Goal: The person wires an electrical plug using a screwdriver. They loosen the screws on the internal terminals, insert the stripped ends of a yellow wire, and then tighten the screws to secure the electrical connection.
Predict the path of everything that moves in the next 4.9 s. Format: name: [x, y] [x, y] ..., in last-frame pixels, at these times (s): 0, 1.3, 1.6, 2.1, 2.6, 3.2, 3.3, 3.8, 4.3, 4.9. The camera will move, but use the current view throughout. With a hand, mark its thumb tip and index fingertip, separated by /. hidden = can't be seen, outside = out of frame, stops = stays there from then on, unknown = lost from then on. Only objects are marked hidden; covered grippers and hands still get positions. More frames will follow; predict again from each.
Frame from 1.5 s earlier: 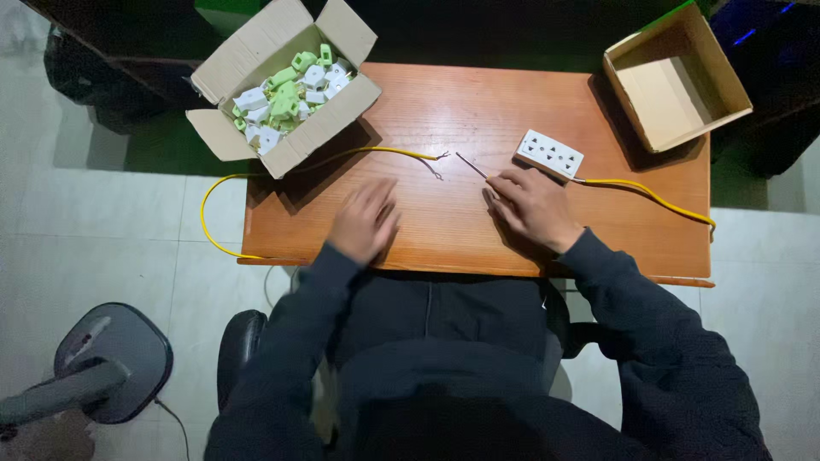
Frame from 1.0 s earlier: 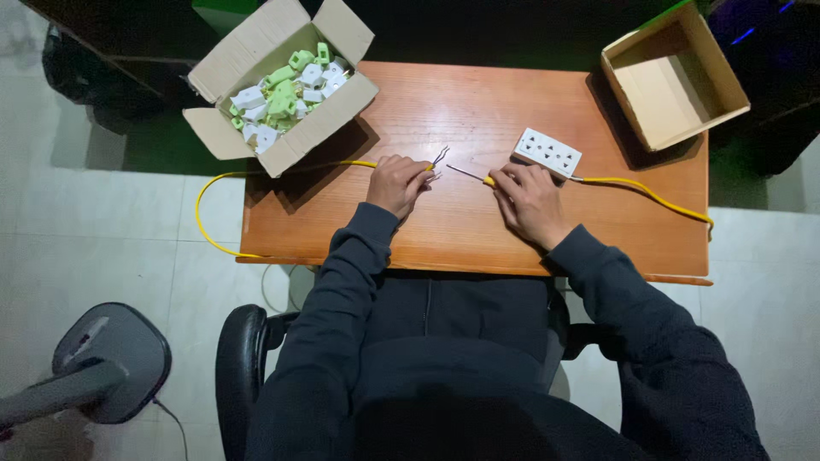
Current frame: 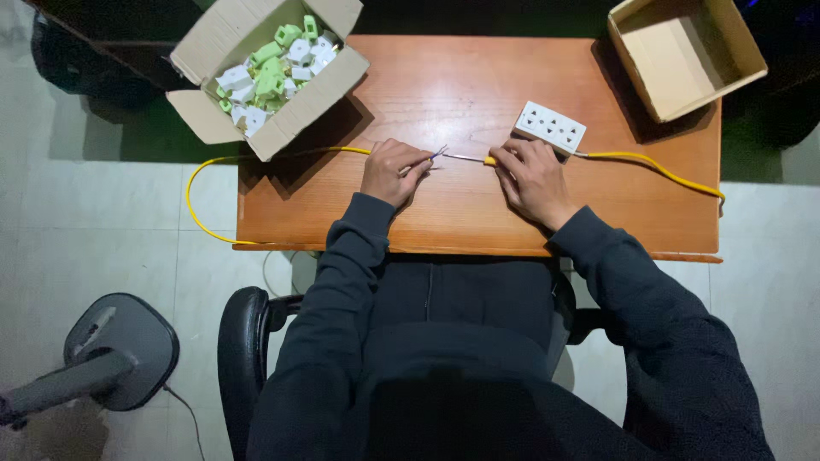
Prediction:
yellow cable with stripped ends: [356, 150] [349, 153] [346, 153] [360, 99] [370, 96] stops
green plug body: hidden hidden hidden hidden hidden [396, 132] [423, 145] [435, 136] stops
left hand: [431, 163]/[432, 156] [337, 136]/[323, 91] [379, 212]/[378, 186] [405, 120]/[394, 86] [252, 88]/[275, 54] [407, 141]/[399, 113] [427, 153]/[418, 125] [443, 146]/[435, 132] [433, 143]/[433, 126] [421, 134]/[441, 138]

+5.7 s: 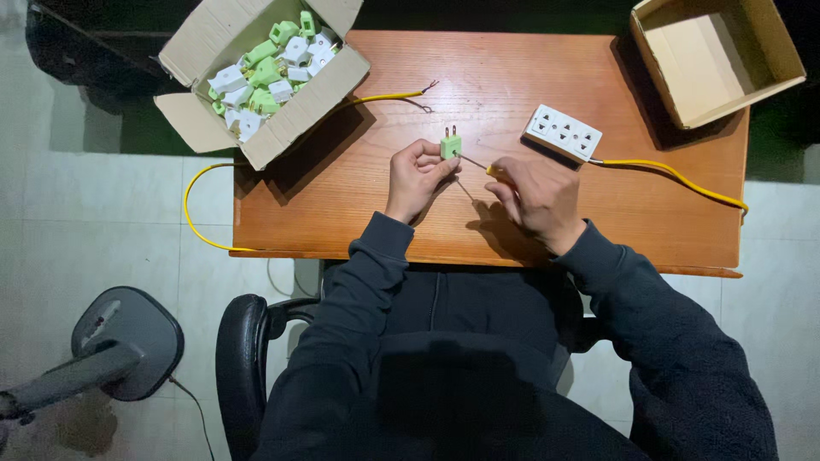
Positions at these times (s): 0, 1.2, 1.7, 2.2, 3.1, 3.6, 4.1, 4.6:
yellow-handled screwdriver: [491, 170] [499, 157] [516, 156] [494, 183] [499, 179] [489, 175] [488, 178] [491, 172]
right hand: [490, 184]/[493, 165] [501, 160]/[500, 137] [501, 158]/[502, 126] [491, 193]/[490, 180] [496, 190]/[496, 169] [491, 179]/[487, 165] [488, 181]/[488, 175] [491, 174]/[487, 162]

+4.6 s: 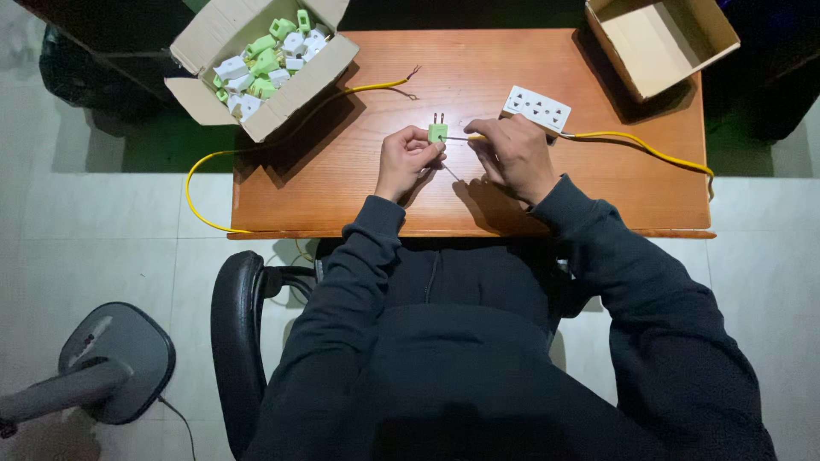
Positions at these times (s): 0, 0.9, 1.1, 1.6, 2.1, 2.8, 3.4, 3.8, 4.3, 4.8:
yellow-handled screwdriver: [473, 138] [472, 150] [469, 153] [467, 153] [467, 155] [468, 157] [468, 163] stops
right hand: [473, 141]/[468, 129] [467, 144]/[473, 130] [468, 142]/[460, 126] [470, 141]/[461, 127] [459, 156]/[454, 121] [466, 142]/[453, 122] [465, 146]/[451, 126] [469, 149]/[444, 123] [462, 150]/[456, 130] [464, 147]/[453, 133]

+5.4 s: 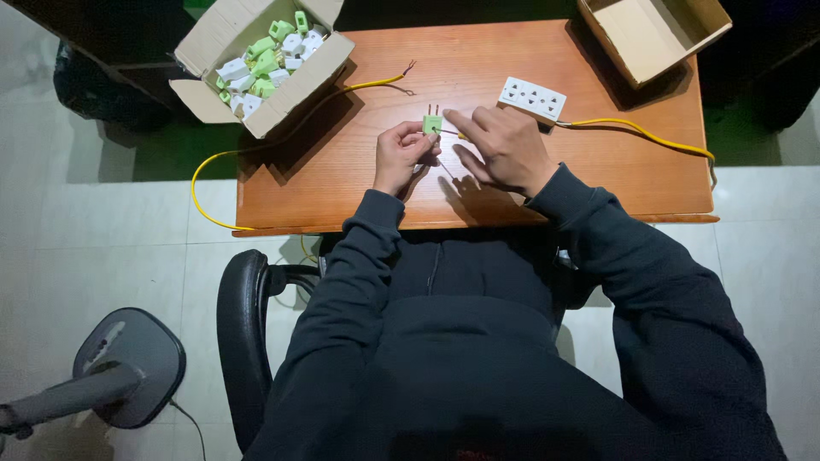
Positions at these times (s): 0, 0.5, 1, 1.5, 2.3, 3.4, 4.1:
yellow-handled screwdriver: [461, 136] [464, 128] [468, 124] [461, 112] stops
left hand: [436, 135]/[433, 126] [437, 132]/[432, 123] [430, 130]/[426, 122] [445, 137]/[439, 126] [446, 131]/[450, 126] [439, 132]/[442, 122] [425, 130]/[432, 112]
right hand: [455, 145]/[444, 113] [465, 130]/[457, 110] [469, 148]/[468, 135] [447, 152]/[436, 112] [439, 149]/[438, 113] [447, 146]/[447, 113] [442, 160]/[448, 126]

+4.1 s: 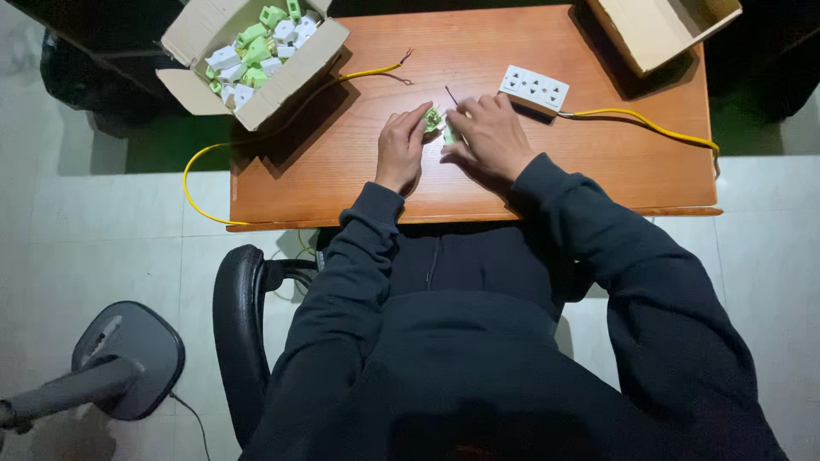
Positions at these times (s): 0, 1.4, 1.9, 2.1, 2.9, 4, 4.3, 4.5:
yellow-handled screwdriver: [456, 104] [456, 104] [472, 119] [470, 117] [473, 115] [465, 120] stops
metal plug pin: hidden [445, 120] [446, 118] [447, 117] [431, 111] [430, 114] [434, 118] [439, 122]
left hand: [423, 121]/[431, 102] [439, 133]/[441, 113] [447, 123]/[452, 113] [444, 121]/[443, 119] [433, 116]/[433, 108] [432, 115]/[432, 108] [436, 115]/[434, 112] [440, 121]/[440, 121]
right hand: [441, 151]/[448, 117] [452, 119]/[458, 121] [471, 136]/[467, 112] [476, 138]/[471, 114] [480, 113]/[475, 107] [472, 115]/[472, 117] [474, 115]/[473, 119] [464, 116]/[472, 108]

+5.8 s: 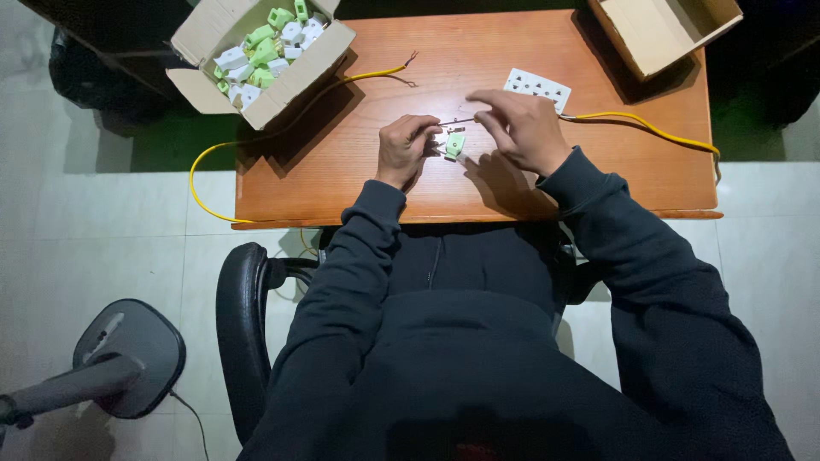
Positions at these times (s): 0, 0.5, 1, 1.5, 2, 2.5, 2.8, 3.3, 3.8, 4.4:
yellow-handled screwdriver: [477, 118] [481, 112] [479, 112] [482, 107] [486, 110] [495, 106] [496, 106] [489, 115] stops
green plug body: hidden [412, 133] [409, 132] hidden hidden hidden hidden [408, 104] stops
right hand: [476, 114]/[468, 98] [487, 93]/[478, 98] [481, 97]/[475, 99] [481, 108]/[475, 83] [484, 97]/[481, 86] [492, 94]/[493, 84] [492, 92]/[492, 83] [481, 106]/[481, 96] stops

